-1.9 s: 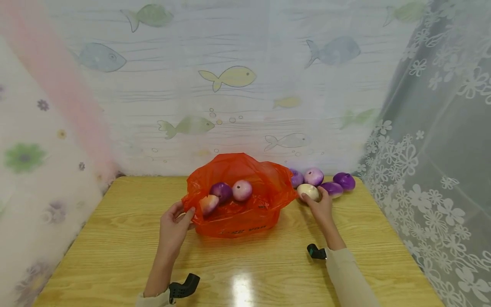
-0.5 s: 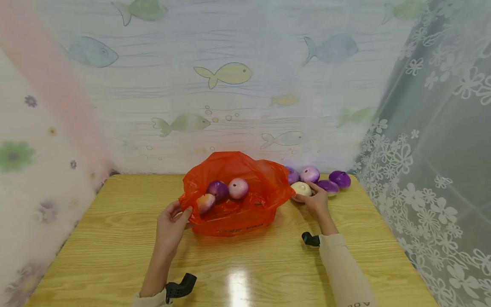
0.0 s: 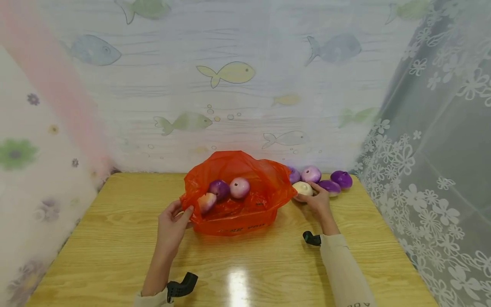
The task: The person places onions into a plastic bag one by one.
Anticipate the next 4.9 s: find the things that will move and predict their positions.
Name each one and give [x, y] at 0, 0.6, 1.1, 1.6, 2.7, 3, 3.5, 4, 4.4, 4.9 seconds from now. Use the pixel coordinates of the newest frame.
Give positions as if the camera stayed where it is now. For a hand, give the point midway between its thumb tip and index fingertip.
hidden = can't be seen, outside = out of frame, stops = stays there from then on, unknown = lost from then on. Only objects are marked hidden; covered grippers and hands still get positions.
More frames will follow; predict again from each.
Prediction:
cream-white onion: [302, 190] [302, 192] [306, 193] [312, 186] [269, 177] [259, 173] [247, 174] [235, 183] [232, 186] [230, 189]
right hand: [301, 189] [299, 189] [305, 190] [311, 185] [270, 178] [259, 173] [246, 172] [234, 180] [231, 183] [228, 186]

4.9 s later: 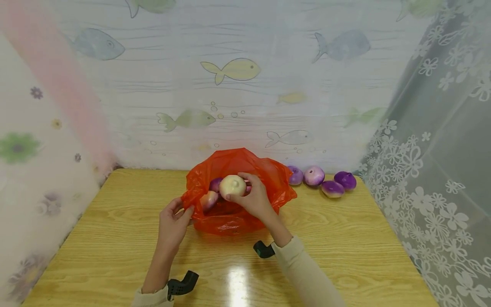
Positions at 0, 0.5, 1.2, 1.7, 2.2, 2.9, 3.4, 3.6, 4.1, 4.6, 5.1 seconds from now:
cream-white onion: [232, 188] [231, 188] [229, 204] stops
right hand: [231, 184] [230, 185] [232, 182] [241, 176] [291, 172] [334, 184] [333, 182] [332, 183] [327, 185] stops

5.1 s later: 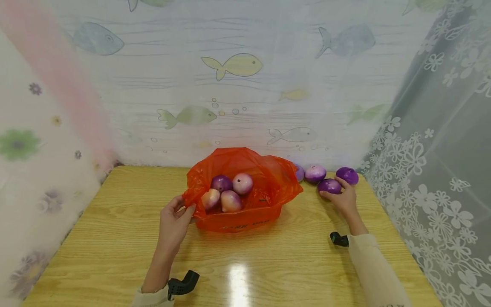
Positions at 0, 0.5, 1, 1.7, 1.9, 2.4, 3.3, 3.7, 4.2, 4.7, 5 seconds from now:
purple onion with pale underside: [329, 188] [329, 186] [327, 186] [317, 180] [313, 178] [290, 179] [251, 178] [240, 179] [245, 172] [253, 169] [256, 169]
right hand: [327, 184] [326, 182] [325, 182] [316, 178] [311, 177] [288, 179] [249, 176] [238, 176] [242, 170] [250, 167] [253, 167]

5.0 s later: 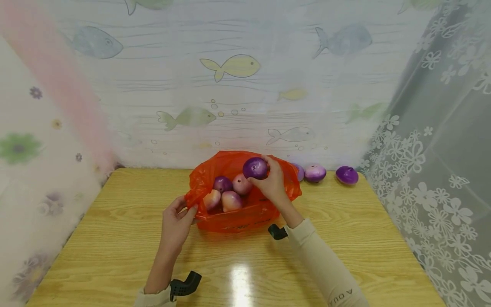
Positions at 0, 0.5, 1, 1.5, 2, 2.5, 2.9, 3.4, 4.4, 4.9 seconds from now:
purple onion with pale underside: [255, 169] [258, 166] [260, 193] stops
right hand: [253, 167] [255, 163] [257, 163] [261, 163] [282, 157] [322, 174] [342, 186] [351, 181] [346, 172] [345, 173]

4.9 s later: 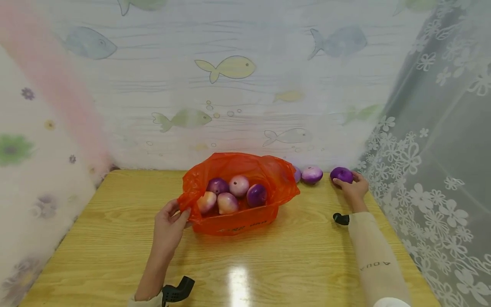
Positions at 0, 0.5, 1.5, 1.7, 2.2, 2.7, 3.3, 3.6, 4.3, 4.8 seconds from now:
deep violet onion: [341, 176] [340, 176] [334, 163] [332, 163] [325, 165] [309, 168] [285, 169] [273, 171] [260, 178] [254, 178]
right hand: [342, 174] [341, 175] [337, 162] [334, 162] [325, 165] [310, 170] [286, 171] [274, 171] [260, 178] [254, 178]

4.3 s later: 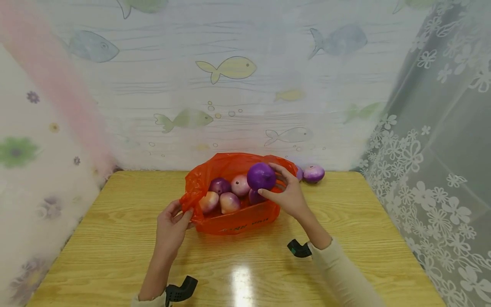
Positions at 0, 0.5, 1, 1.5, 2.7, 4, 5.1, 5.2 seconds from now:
deep violet onion: [261, 177] [255, 177] [251, 176] [245, 207] stops
right hand: [261, 178] [256, 177] [252, 175] [253, 174] [303, 156] [318, 167] [312, 172] [314, 171]

